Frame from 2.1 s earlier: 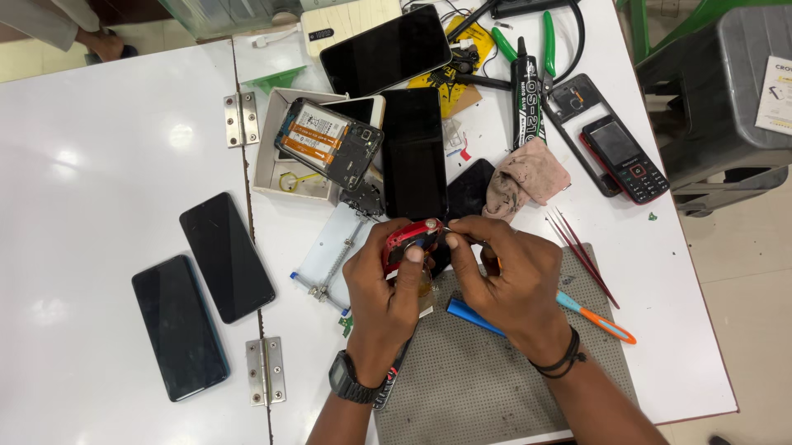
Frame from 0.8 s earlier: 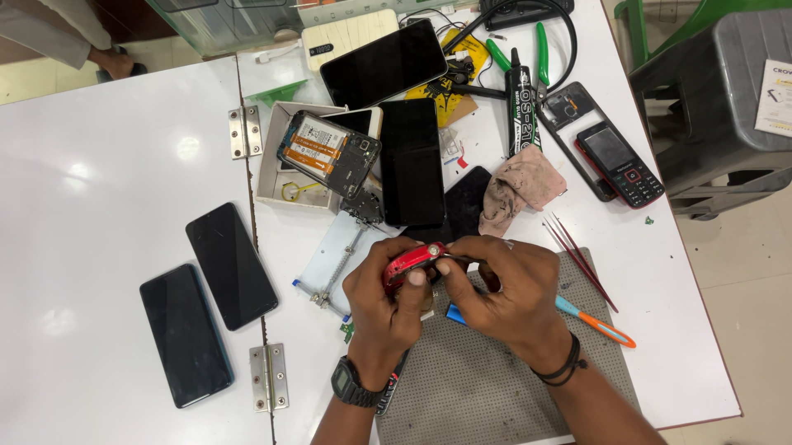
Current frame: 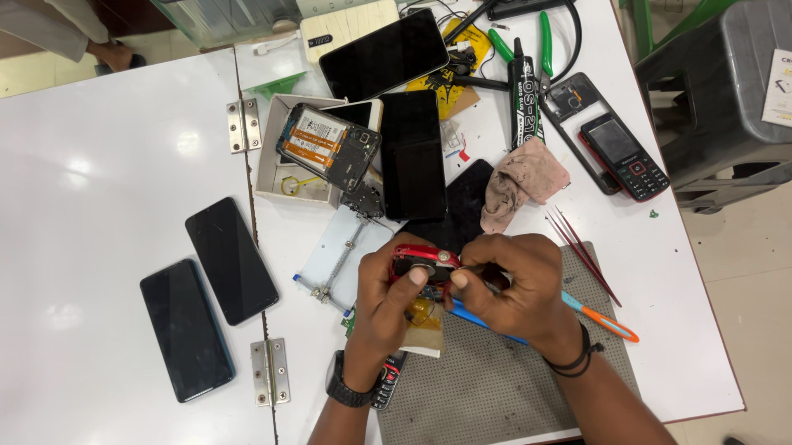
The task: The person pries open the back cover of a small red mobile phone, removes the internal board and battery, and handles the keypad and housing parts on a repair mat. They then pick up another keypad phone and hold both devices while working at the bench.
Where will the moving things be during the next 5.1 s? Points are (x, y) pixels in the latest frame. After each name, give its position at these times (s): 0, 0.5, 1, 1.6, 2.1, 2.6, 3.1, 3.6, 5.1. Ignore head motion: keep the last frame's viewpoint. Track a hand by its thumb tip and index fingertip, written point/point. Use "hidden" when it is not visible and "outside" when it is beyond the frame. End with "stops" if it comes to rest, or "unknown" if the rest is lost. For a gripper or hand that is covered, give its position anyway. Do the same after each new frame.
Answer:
opened small red phone: (423, 272) (406, 251) (415, 244) (421, 245) (419, 244) (423, 247) (421, 248) (418, 251) (439, 276)
left hand: (424, 268)/(440, 263) (408, 240)/(421, 228) (419, 236)/(423, 212) (436, 243)/(433, 209) (429, 243)/(428, 215) (430, 242)/(433, 218) (426, 241)/(440, 227) (423, 245)/(433, 229) (439, 266)/(459, 254)
right hand: (453, 273)/(469, 271) (458, 237)/(457, 229) (460, 232)/(444, 212) (476, 229)/(460, 221) (473, 231)/(454, 220) (481, 233)/(457, 224) (479, 228)/(459, 223) (477, 237)/(457, 228) (468, 262)/(471, 243)

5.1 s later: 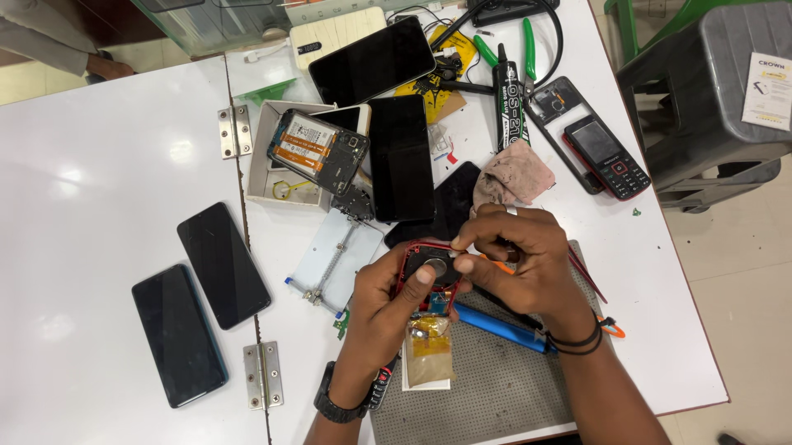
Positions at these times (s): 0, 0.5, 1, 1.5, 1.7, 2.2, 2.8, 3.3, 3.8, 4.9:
opened small red phone: (431, 277) (395, 262) (396, 282) (402, 266) (409, 265) (409, 271) (406, 262) (411, 290) (383, 250) (392, 266)
thin metal pry tool: hidden (451, 239) (519, 233) (540, 233) (546, 238) (531, 210) (521, 224) (451, 282) (486, 231) (419, 256)
left hand: (430, 266)/(450, 255) (398, 264)/(400, 236) (425, 278)/(401, 258) (424, 264)/(398, 248) (429, 265)/(405, 253) (431, 269)/(410, 264) (425, 263)/(404, 263) (428, 283)/(423, 283) (380, 238)/(392, 216) (419, 256)/(402, 227)
right hand: (458, 262)/(461, 243) (458, 236)/(464, 228) (453, 249)/(448, 254) (472, 246)/(437, 239) (465, 253)/(438, 242) (455, 255)/(447, 256) (456, 254)/(440, 256) (465, 274)/(456, 279) (445, 227)/(443, 217) (424, 269)/(418, 258)

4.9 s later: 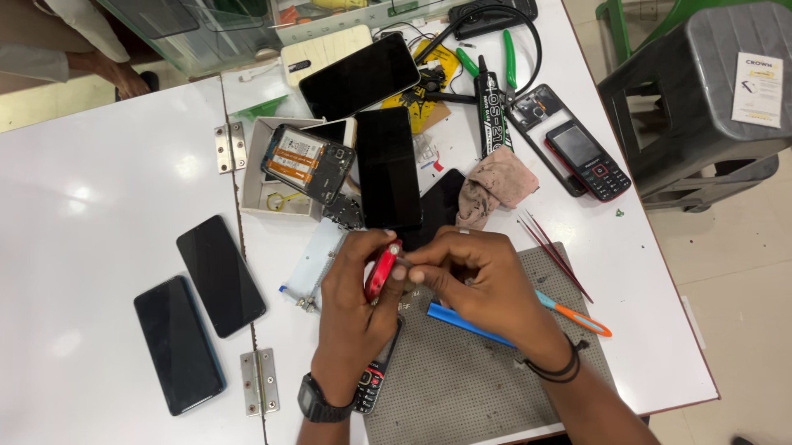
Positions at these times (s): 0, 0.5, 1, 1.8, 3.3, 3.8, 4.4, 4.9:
opened small red phone: (381, 272) (392, 281) (392, 276) (399, 272) (391, 275) (392, 278) (396, 278) (397, 273)
thin metal pry tool: (408, 261) (415, 274) (404, 259) (495, 254) (481, 261) stops
left hand: (407, 261)/(390, 233) (430, 297)/(397, 229) (423, 307)/(370, 229) (385, 272)/(406, 244) (367, 262)/(394, 239) (353, 259)/(401, 241) (356, 262)/(403, 240) (354, 256)/(408, 233)
right hand: (413, 274)/(407, 263) (409, 278)/(411, 277) (407, 280)/(411, 271) (442, 255)/(424, 247) (421, 256)/(414, 247) (429, 255)/(418, 249) (438, 257)/(423, 250) (444, 251)/(425, 245)

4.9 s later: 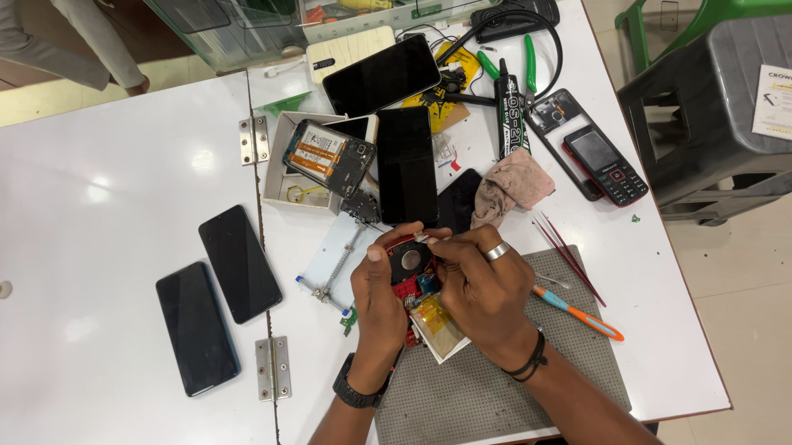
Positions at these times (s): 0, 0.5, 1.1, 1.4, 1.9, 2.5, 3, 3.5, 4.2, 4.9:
opened small red phone: (411, 268) (406, 266) (402, 270) (409, 269) (414, 277) (420, 288) (420, 291) (410, 275) (423, 270) (416, 273)
thin metal pry tool: (497, 263) (503, 244) (430, 241) hidden hidden hidden hidden (439, 253) hidden hidden
left hand: (369, 249)/(423, 230) (373, 249)/(413, 228) (370, 256)/(408, 232) (404, 275)/(410, 241) (405, 285)/(413, 246) (401, 293)/(421, 251) (386, 278)/(429, 247) (373, 263)/(415, 232) (423, 278)/(426, 239) (413, 285)/(404, 240)
right hand: (457, 250)/(439, 242) (455, 250)/(435, 241) (437, 239)/(431, 232) (451, 259)/(434, 245) (429, 259)/(431, 257) (448, 257)/(444, 256) (463, 265)/(438, 250) (441, 256)/(451, 245) (439, 257)/(441, 248) (440, 250)/(434, 238)

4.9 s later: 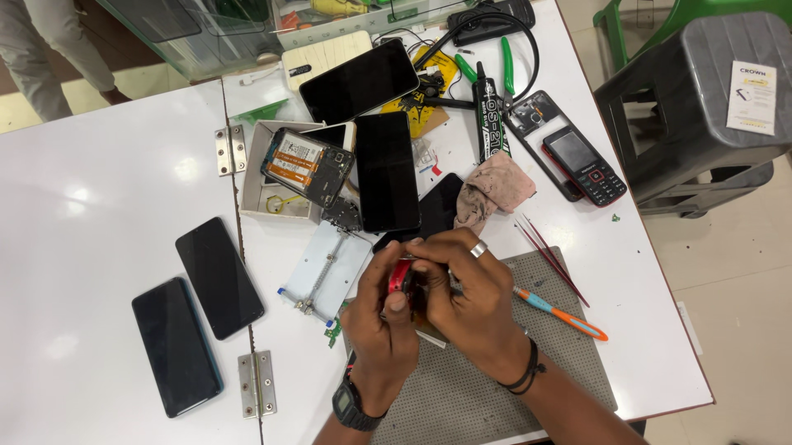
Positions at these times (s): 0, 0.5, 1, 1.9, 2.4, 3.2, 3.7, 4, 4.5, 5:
opened small red phone: (401, 281) (399, 311) (403, 290) (407, 284) (396, 268) (387, 261) (395, 255) (405, 253) (401, 267) (390, 266)
thin metal pry tool: hidden hidden hidden (446, 264) (461, 255) (487, 241) (494, 240) (497, 234) (490, 219) (492, 236)
left hand: (397, 294)/(388, 247) (363, 322)/(396, 261) (365, 284)/(402, 243) (391, 259)/(423, 252) (383, 259)/(405, 239) (410, 252)/(396, 235) (411, 249)/(398, 234) (415, 254)/(400, 239) (432, 273)/(402, 253) (421, 273)/(390, 250)
right hand: (423, 257)/(417, 244) (454, 229)/(451, 220) (427, 274)/(435, 245) (425, 271)/(430, 250) (426, 238)/(432, 226) (427, 235)/(427, 234) (437, 242)/(421, 240) (438, 243)/(422, 240) (440, 255)/(425, 256) (432, 256)/(414, 258)

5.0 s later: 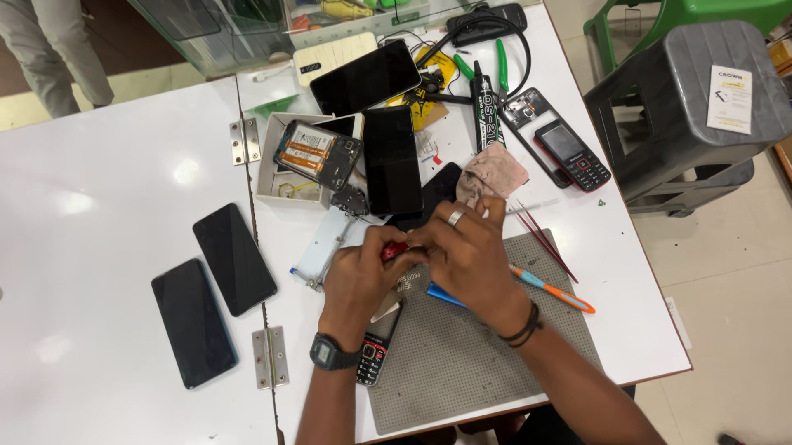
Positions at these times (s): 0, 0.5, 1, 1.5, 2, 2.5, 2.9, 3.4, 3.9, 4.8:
opened small red phone: (394, 251) (388, 247) (383, 250) (388, 245) (388, 273) (392, 258) (388, 260) (394, 263) (370, 257) (401, 254)
thin metal pry tool: (489, 219) (471, 216) (401, 237) (404, 252) (406, 266) (405, 260) (405, 255) (404, 248) hidden hidden
left hand: (423, 257)/(393, 236) (400, 241)/(385, 205) (357, 218)/(392, 211) (370, 230)/(396, 216) (406, 292)/(405, 239) (434, 263)/(400, 216) (427, 262)/(413, 214) (429, 287)/(391, 225) (319, 256)/(378, 212) (390, 229)/(416, 222)
right hand: (433, 238)/(417, 240) (418, 227)/(410, 220) (407, 239)/(399, 224) (410, 243)/(404, 228) (413, 276)/(418, 267) (409, 256)/(409, 251) (407, 263)/(408, 257) (405, 270)/(411, 259) (407, 252)/(399, 236) (438, 241)/(418, 235)

